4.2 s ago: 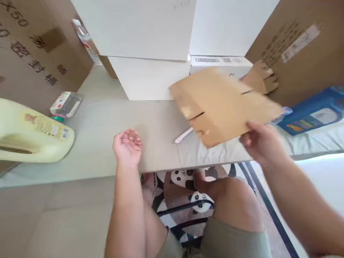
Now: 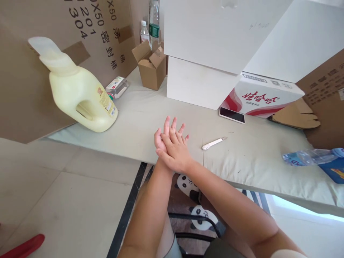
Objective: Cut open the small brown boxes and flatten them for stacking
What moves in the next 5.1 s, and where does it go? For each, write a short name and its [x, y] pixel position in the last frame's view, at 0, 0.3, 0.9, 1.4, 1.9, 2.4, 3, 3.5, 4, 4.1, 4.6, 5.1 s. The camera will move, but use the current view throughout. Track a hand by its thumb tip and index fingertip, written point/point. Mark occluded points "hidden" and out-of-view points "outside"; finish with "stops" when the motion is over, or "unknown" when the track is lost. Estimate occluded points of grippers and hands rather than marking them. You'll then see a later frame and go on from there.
small brown cardboard box: [152, 70] [152, 70] [152, 70] [146, 72] [176, 132] [214, 141] [213, 144] [202, 127] [235, 127] [227, 125] [228, 133] [206, 142]
left hand: [160, 127]/[169, 115] [149, 127]/[158, 115] [145, 127]/[153, 116] [136, 127]/[143, 118] [121, 132]/[127, 124] [176, 127]/[183, 128] [178, 127]/[183, 125] [158, 124]/[161, 120] unknown
right hand: [154, 150]/[158, 135] [149, 155]/[150, 137] [148, 99]/[150, 91] [148, 79]/[151, 70] [202, 136]/[202, 122] [229, 154]/[240, 137] [237, 155]/[232, 140] [225, 156]/[206, 141] [231, 162]/[231, 138] [237, 160]/[236, 138] [254, 154]/[239, 140] [225, 160]/[212, 146]

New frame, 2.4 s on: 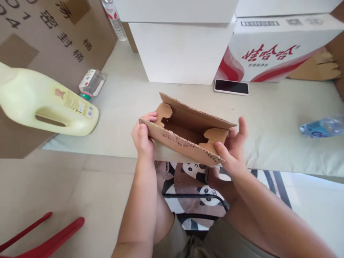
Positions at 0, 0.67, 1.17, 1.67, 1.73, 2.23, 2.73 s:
small brown cardboard box: [189, 133] [189, 134] [174, 115] [202, 107] [200, 105] [202, 115] [175, 131]
left hand: [140, 123]/[156, 120] [153, 120]/[159, 116] [130, 119]/[136, 114] unknown
right hand: [216, 143]/[229, 119] [226, 144]/[221, 123] [208, 148]/[191, 130] [217, 153]/[217, 123] [224, 150]/[223, 122] [246, 139]/[230, 123] [208, 152]/[195, 136]

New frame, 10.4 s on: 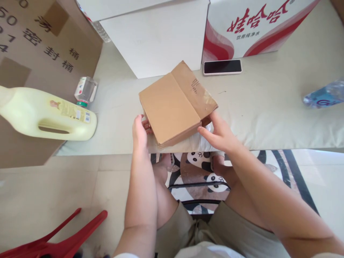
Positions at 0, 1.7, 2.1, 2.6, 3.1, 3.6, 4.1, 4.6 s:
small brown cardboard box: [176, 104] [171, 110] [169, 108] [258, 42] outside [321, 17] stops
left hand: [138, 112]/[146, 115] [130, 112]/[140, 114] [125, 110]/[138, 110] [121, 116]/[132, 117] [120, 119]/[128, 117] [138, 114]/[145, 117] [173, 125]/[171, 132] [168, 133]/[168, 133]
right hand: [198, 128]/[195, 113] [224, 103]/[222, 101] [210, 111]/[208, 114] [290, 84]/[291, 94] outside [214, 129]/[213, 118] [210, 130]/[207, 121] [219, 129]/[215, 120]

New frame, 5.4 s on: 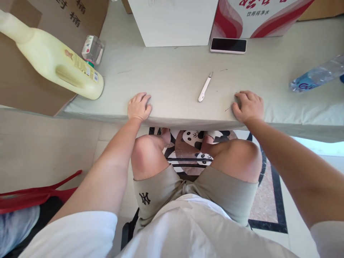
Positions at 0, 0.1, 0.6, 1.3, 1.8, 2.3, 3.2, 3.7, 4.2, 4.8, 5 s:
small brown cardboard box: [127, 7] [127, 7] [127, 7] [127, 7] [127, 7] [106, 18] [160, 76] [173, 75] [149, 66] [173, 68] [165, 67]
left hand: [149, 105]/[150, 97] [149, 105]/[151, 97] [149, 105]/[151, 97] [150, 96]/[153, 99] [139, 89]/[135, 98] [126, 83]/[127, 94] [135, 85]/[138, 77] [145, 85]/[149, 77] [129, 77]/[142, 77] [163, 90]/[160, 92] [154, 86]/[150, 76]
right hand: [234, 104]/[234, 96] [234, 104]/[234, 96] [233, 104]/[234, 96] [231, 105]/[231, 99] [170, 61]/[169, 57] [115, 33]/[111, 10] [189, 86]/[204, 68] [201, 93]/[195, 84] [179, 101]/[172, 91] [194, 91]/[191, 86] [188, 94]/[186, 91]

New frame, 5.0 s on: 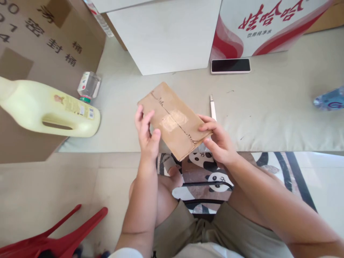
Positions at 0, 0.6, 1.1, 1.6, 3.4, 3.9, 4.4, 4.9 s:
small brown cardboard box: [173, 120] [173, 121] [176, 120] [174, 121] hidden [152, 122] [164, 116] [176, 125]
white utility knife: [213, 108] [212, 111] [232, 101] [201, 136] [198, 156] [222, 109] [216, 108] [216, 108]
left hand: [158, 131]/[153, 114] [159, 130]/[159, 119] stops
right hand: [203, 139]/[198, 131] [209, 122]/[209, 111] [227, 118]/[222, 104] [198, 139]/[192, 135] [201, 161]/[192, 159] [212, 120]/[215, 105] [203, 127]/[199, 128] [209, 118]/[206, 119]

